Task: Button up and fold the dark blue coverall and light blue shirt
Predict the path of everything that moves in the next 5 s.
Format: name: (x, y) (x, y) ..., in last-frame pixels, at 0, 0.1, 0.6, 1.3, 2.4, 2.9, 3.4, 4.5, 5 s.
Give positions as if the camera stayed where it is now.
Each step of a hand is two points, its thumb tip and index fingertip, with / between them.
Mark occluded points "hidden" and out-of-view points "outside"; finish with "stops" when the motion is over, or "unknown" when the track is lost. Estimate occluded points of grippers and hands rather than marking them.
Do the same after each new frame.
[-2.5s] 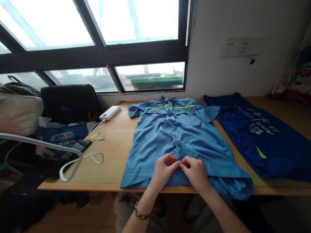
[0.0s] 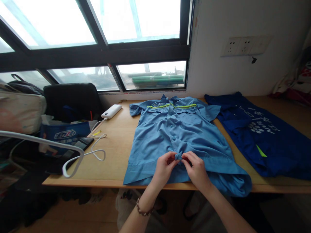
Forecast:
light blue shirt with neon stripe: (179, 138) (179, 138) (179, 140) (179, 140) hidden hidden (179, 152) (173, 143) (174, 140)
left hand: (179, 161)/(180, 157) (178, 160)/(179, 159) (176, 161)/(177, 163) (177, 167)/(178, 166) unknown
right hand: (184, 159)/(181, 160) (184, 160)/(181, 161) (184, 166)/(177, 165) (187, 170)/(180, 164) unknown

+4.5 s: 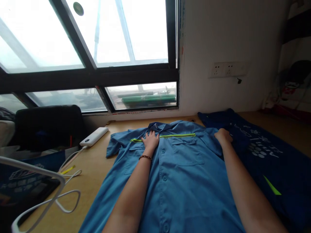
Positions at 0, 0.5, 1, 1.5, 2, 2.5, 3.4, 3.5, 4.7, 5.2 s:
light blue shirt with neon stripe: (168, 176) (167, 178) (169, 179) (168, 176) (167, 175) (167, 172) (166, 168) stops
left hand: (158, 134)/(156, 132) (156, 132)/(156, 133) (182, 142)/(176, 130) (171, 134)/(170, 129) (149, 131)/(145, 130) (142, 132)/(143, 129) (145, 128)/(145, 128) (146, 128)/(146, 127) (143, 126)/(138, 125) unknown

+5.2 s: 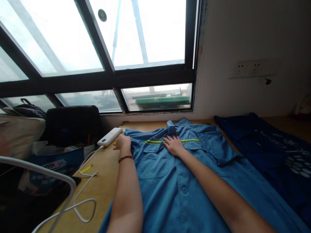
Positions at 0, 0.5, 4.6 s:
light blue shirt with neon stripe: (182, 177) (183, 177) (185, 148)
right hand: (164, 143)/(164, 138) (149, 147)/(151, 140) (223, 93)/(223, 92)

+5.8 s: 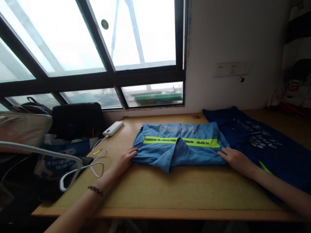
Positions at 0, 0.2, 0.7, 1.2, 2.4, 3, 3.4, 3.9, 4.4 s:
light blue shirt with neon stripe: (180, 146) (180, 146) (180, 156) (181, 154) stops
left hand: (130, 158)/(140, 154) (129, 161)/(140, 154) (140, 190)/(150, 174) (164, 165)/(158, 171) (145, 158)/(144, 158) (163, 155)/(162, 154) (161, 155)/(163, 151) (167, 179)/(169, 175) (154, 181)/(152, 175)
right hand: (229, 156)/(219, 155) (229, 160)/(215, 154) (227, 180)/(217, 166) (179, 174)/(171, 163) (205, 162)/(202, 151) (186, 154)/(188, 155) (191, 154)/(193, 160) (192, 154)/(194, 159) (198, 171)/(198, 170)

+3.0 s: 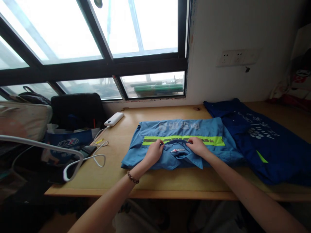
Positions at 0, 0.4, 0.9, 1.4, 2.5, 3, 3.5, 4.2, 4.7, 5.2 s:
left hand: (163, 144)/(163, 143) (161, 144)/(163, 140) (167, 165)/(170, 162) (155, 166)/(153, 162) (160, 145)/(162, 142) (165, 139)/(165, 143) (161, 141)/(162, 139) (156, 142)/(158, 139) (170, 150)/(173, 141) (180, 165)/(181, 148)
right hand: (186, 143)/(187, 145) (191, 143)/(193, 149) (192, 143)/(193, 148) (197, 158)/(197, 158) (189, 156)/(187, 150) (190, 140)/(190, 143) (194, 139)/(193, 138) (192, 141)/(191, 141) (188, 153)/(183, 145) (183, 169)/(179, 150)

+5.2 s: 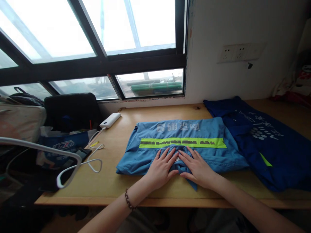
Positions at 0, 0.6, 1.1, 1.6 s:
light blue shirt with neon stripe: (180, 146) (181, 148) (181, 150) (187, 162)
left hand: (179, 172)/(180, 153) (121, 165)/(116, 162) (127, 161)/(124, 163) (143, 169)/(128, 158)
right hand: (182, 176)/(177, 155) (241, 164)/(245, 158) (231, 165)/(235, 162) (244, 196)/(237, 180)

